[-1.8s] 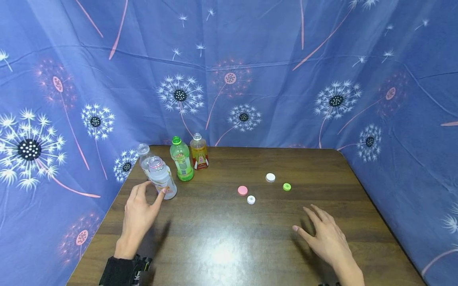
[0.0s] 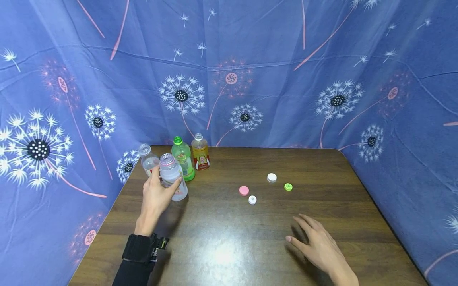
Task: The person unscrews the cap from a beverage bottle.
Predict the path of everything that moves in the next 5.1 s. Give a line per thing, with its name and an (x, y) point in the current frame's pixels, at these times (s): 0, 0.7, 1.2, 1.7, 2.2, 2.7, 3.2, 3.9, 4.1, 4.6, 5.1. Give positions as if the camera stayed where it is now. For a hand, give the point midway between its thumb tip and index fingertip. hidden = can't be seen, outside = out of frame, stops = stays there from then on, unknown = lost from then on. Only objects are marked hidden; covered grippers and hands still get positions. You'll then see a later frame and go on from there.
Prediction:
cloudy plastic bottle with pastel label: (174, 178) (196, 188) (213, 202) (229, 216) (239, 222) stops
pink bottle cap: (244, 191) (244, 191) (244, 191) (244, 191) (244, 191) (242, 190) (240, 190) (243, 186) (247, 184) (254, 183) (249, 190)
left hand: (170, 173) (197, 184) (215, 198) (233, 211) (243, 218) stops
right hand: (292, 229) (285, 220) (273, 208) (262, 195) (250, 187) (240, 191) (241, 193) (247, 189) (251, 188) (258, 187) (250, 197)

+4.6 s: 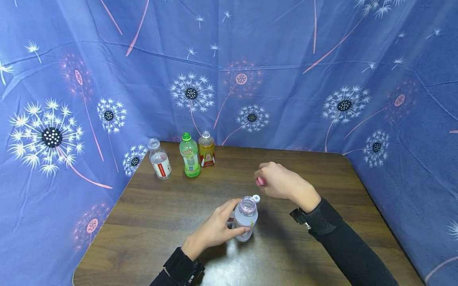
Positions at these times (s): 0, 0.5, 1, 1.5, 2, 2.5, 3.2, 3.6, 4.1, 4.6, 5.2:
pink bottle cap: (261, 182) (256, 188) (246, 200) stops
right hand: (265, 186) (257, 195) (246, 209) (248, 210) (247, 208) (243, 205) (251, 213) (245, 210) (247, 210) (251, 213) (250, 212)

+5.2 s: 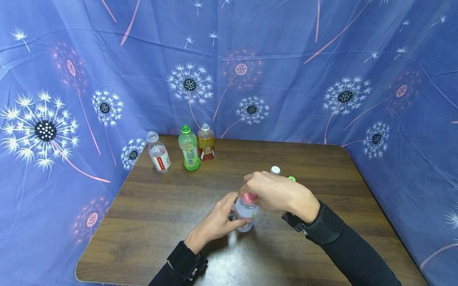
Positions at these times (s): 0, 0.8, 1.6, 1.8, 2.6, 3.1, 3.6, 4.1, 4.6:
cloudy plastic bottle with pastel label: (246, 211) (245, 210) (245, 210) (246, 209) (231, 195) (212, 186) (185, 181) (162, 180) (150, 179)
pink bottle cap: (250, 196) (248, 195) (247, 195) (248, 194) (230, 180) (208, 171) (172, 167) (145, 167) (129, 167)
left hand: (250, 211) (250, 210) (249, 209) (249, 209) (232, 193) (211, 183) (176, 180) (150, 179) (134, 180)
right hand: (252, 206) (248, 203) (249, 202) (248, 202) (246, 186) (267, 190) (283, 197) (296, 205) (307, 208)

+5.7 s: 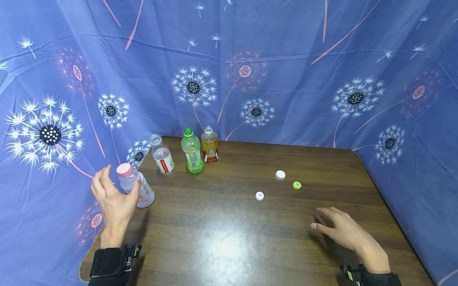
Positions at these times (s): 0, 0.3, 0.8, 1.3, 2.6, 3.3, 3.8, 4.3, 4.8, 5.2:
clear bottle with red and white label: (162, 156) (162, 156) (162, 156) (164, 156) (165, 156) (173, 159) (192, 169) (219, 184) (238, 202) (247, 211)
left hand: (122, 174) (132, 162) (155, 148) (155, 144) (162, 152) (171, 155) (192, 167) (221, 182) (242, 200) (253, 210)
right hand: (318, 220) (319, 221) (324, 224) (324, 227) (324, 232) (322, 230) (318, 228) (314, 224) (308, 221) (300, 213)

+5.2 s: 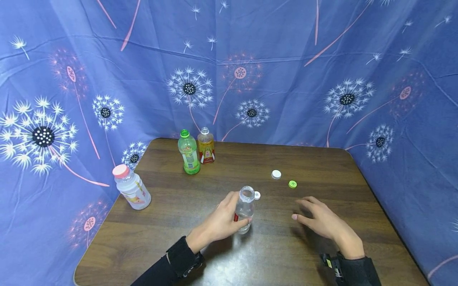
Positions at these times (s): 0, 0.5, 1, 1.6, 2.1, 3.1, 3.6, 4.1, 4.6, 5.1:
wide white bottle cap: (276, 174) (276, 174) (276, 174) (273, 174) (273, 174) (272, 175) (266, 179) (258, 183) (250, 197) (247, 201)
right hand: (296, 211) (287, 189) (275, 178) (272, 174) (274, 176) (273, 180) (268, 187) (255, 190) (246, 204) (245, 208)

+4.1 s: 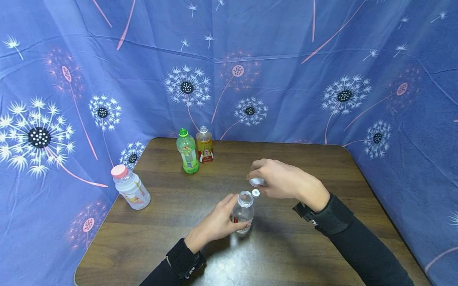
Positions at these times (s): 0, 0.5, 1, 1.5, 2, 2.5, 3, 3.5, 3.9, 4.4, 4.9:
wide white bottle cap: (257, 181) (250, 195) (247, 199) (245, 197) (245, 196) (246, 201) (245, 199) (246, 199) (246, 202) (245, 199) (246, 198)
right hand: (255, 188) (246, 202) (244, 206) (243, 204) (236, 202) (248, 208) (243, 207) (241, 208) (252, 209) (243, 207) (240, 207)

